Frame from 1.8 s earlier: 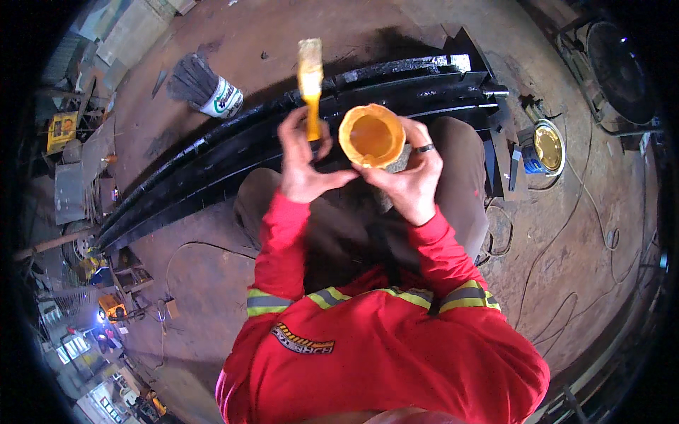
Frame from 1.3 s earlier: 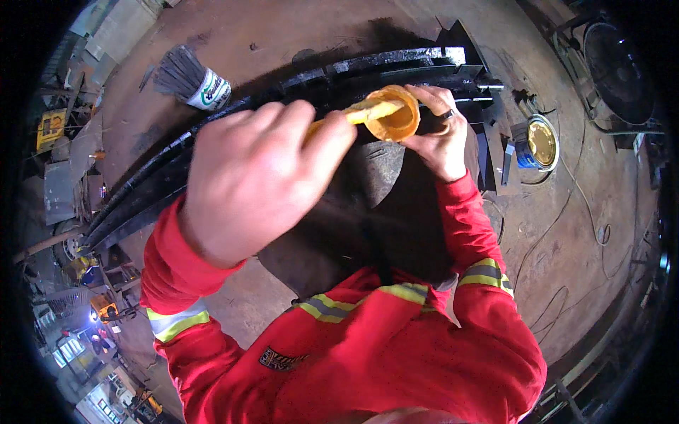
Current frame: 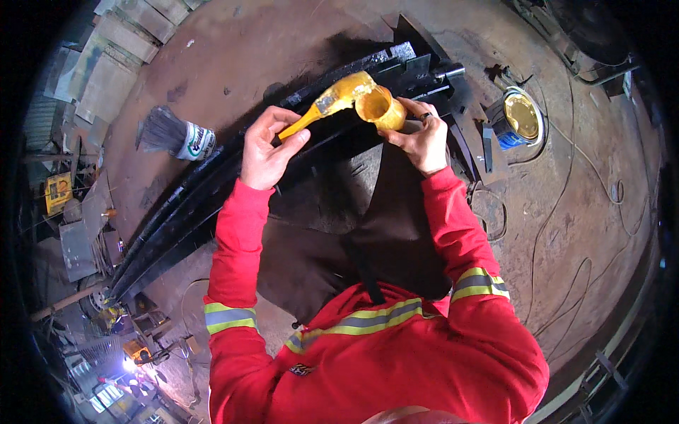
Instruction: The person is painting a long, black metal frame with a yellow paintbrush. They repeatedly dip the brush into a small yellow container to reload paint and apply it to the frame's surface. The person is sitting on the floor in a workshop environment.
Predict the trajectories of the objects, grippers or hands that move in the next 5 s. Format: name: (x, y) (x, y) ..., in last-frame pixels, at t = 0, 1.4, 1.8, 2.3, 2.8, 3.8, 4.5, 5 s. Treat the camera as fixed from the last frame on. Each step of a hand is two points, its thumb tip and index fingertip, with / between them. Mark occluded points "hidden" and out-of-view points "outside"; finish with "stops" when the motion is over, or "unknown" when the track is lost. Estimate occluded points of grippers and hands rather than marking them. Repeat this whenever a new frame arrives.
yellow paintbrush: (326, 104) (341, 96) (347, 93) (367, 83) (372, 90) (401, 66) (413, 68) (413, 75)
small yellow paint container: (381, 108) (462, 112) (459, 111) (457, 110) (457, 110) (462, 110) stops
left hand: (307, 133)/(299, 122) (324, 111)/(323, 103) (335, 104)/(335, 97) (359, 95)/(354, 88) (362, 99)/(360, 90) (380, 77)/(387, 74) (401, 78)/(397, 70) (403, 84)/(402, 73)
right hand: (383, 133)/(399, 101) (444, 127)/(471, 119) (443, 128)/(469, 117) (443, 128)/(469, 118) (444, 129)/(469, 118) stops

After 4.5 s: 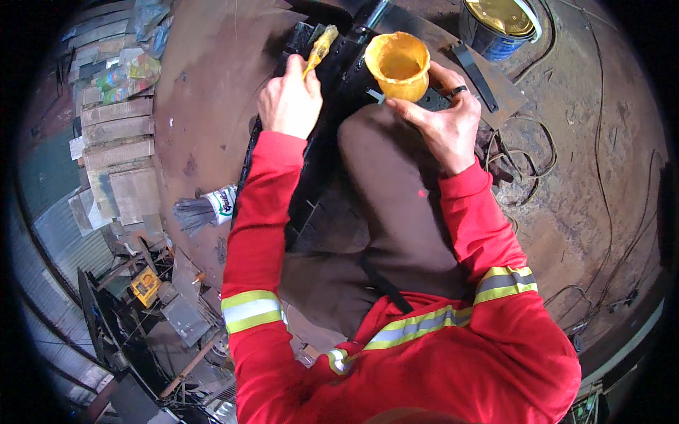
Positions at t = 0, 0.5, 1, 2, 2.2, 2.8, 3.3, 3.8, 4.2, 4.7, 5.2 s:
yellow paintbrush: (317, 53) (323, 61) (271, 97) (307, 151) (305, 154) (307, 157) (239, 115) (307, 79) (313, 62) (323, 62) (313, 64)
small yellow paint container: (399, 67) (400, 65) (387, 95) (353, 127) (350, 129) (352, 122) (372, 93) (394, 73) stops
left hand: (313, 74)/(304, 69) (320, 79)/(311, 69) (253, 129)/(246, 115) (303, 164)/(297, 157) (303, 173)/(296, 158) (300, 177)/(295, 166) (236, 159)/(224, 145) (298, 95)/(294, 89) (310, 89)/(301, 86) (319, 82)/(307, 79) (304, 77)/(294, 77)
right hand: (395, 103)/(422, 65) (395, 101)/(421, 64) (395, 114)/(402, 67) (374, 145)/(361, 99) (372, 146)/(361, 99) (371, 145)/(366, 97) (382, 122)/(391, 77) (399, 107)/(418, 66) stops

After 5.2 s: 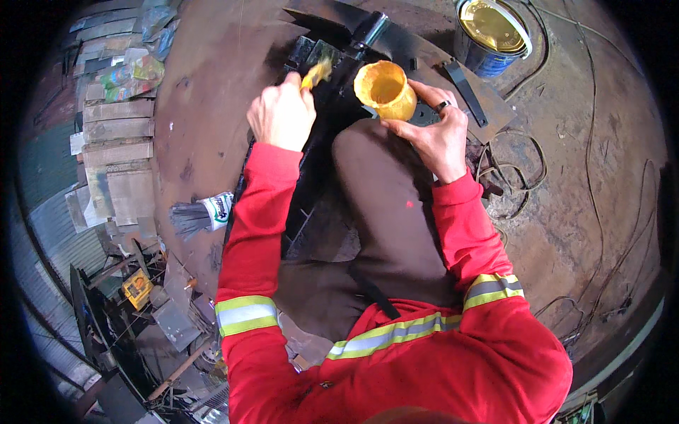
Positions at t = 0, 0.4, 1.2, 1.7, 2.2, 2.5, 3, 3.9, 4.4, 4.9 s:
yellow paintbrush: (312, 77) (280, 134) (311, 78) (314, 99) (315, 85) (314, 73) (309, 93) (318, 82) (267, 92) (273, 159)
left hand: (303, 89)/(293, 89) (279, 146)/(271, 145) (305, 100)/(295, 96) (308, 118)/(304, 111) (310, 107)/(304, 100) (309, 93)/(302, 87) (304, 114)/(297, 110) (312, 100)/(304, 98) (270, 124)/(259, 122) (269, 174)/(262, 175)

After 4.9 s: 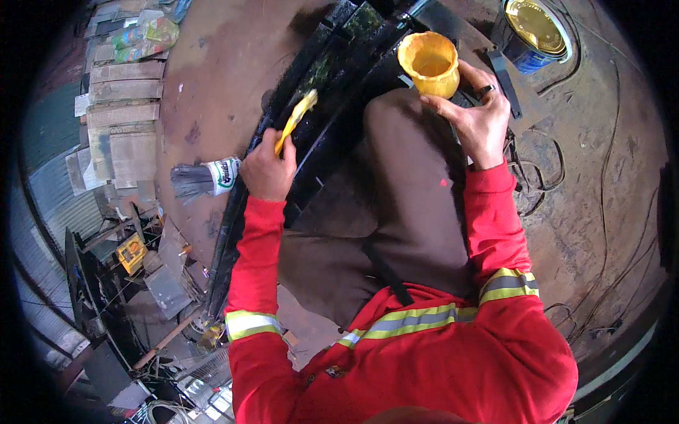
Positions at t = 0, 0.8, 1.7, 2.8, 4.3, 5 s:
yellow paintbrush: (294, 119) (317, 85) (305, 57) (344, 25) (279, 91) (300, 106)
small yellow paint container: (430, 65) (431, 65) (429, 68) (428, 64) (443, 59) (389, 98)
left hand: (288, 135)/(279, 135) (314, 102)/(304, 102) (300, 74)/(297, 80) (339, 48)/(332, 44) (279, 123)/(267, 115) (295, 126)/(288, 125)
right hand: (425, 100)/(451, 63) (427, 100)/(452, 64) (428, 101)/(451, 63) (423, 101)/(449, 62) (431, 94)/(460, 63) (395, 131)/(403, 81)

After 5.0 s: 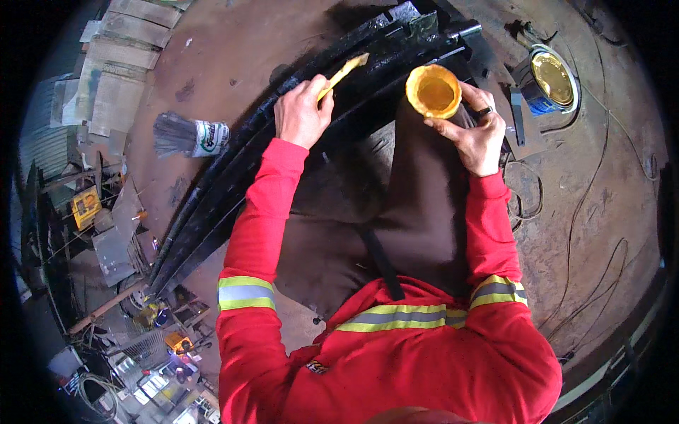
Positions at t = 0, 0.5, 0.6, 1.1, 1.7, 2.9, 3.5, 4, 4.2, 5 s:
yellow paintbrush: (339, 76) (314, 145) (324, 142) (328, 152) (311, 132) (305, 99) (307, 105) (334, 84) (347, 73) (325, 91)
small yellow paint container: (434, 92) (382, 123) (368, 130) (358, 140) (368, 107) (445, 66) (437, 68) (440, 67) stops
left hand: (328, 93)/(321, 89) (286, 169)/(296, 154) (307, 165)/(315, 151) (324, 162)/(317, 153) (302, 164)/(293, 156) (298, 114)/(289, 116) (306, 113)/(294, 116) (326, 100)/(312, 103) (341, 86)/(326, 86) (318, 102)/(306, 106)
right hand: (430, 121)/(450, 82) (398, 140)/(390, 95) (389, 143)/(375, 101) (381, 150)/(366, 113) (384, 136)/(383, 93) (429, 94)/(458, 72) stops

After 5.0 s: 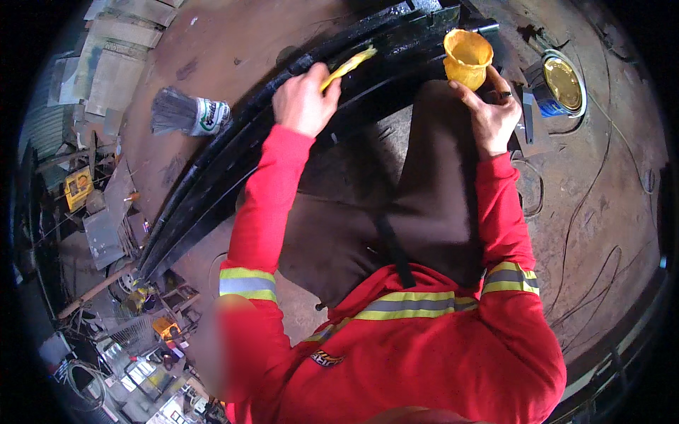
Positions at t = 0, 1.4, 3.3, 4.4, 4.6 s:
yellow paintbrush: (344, 69) (286, 108) (295, 100) (321, 153) (329, 170)
small yellow paint container: (467, 59) (465, 61) (460, 61) (463, 122) (375, 118)
left hand: (336, 80)/(322, 82) (279, 120)/(268, 127) (291, 113)/(279, 116) (401, 177)/(392, 172) (322, 179)/(311, 170)
right hand: (453, 85)/(480, 66) (453, 85)/(480, 64) (448, 89)/(473, 64) (445, 142)/(443, 99) (392, 132)/(376, 99)

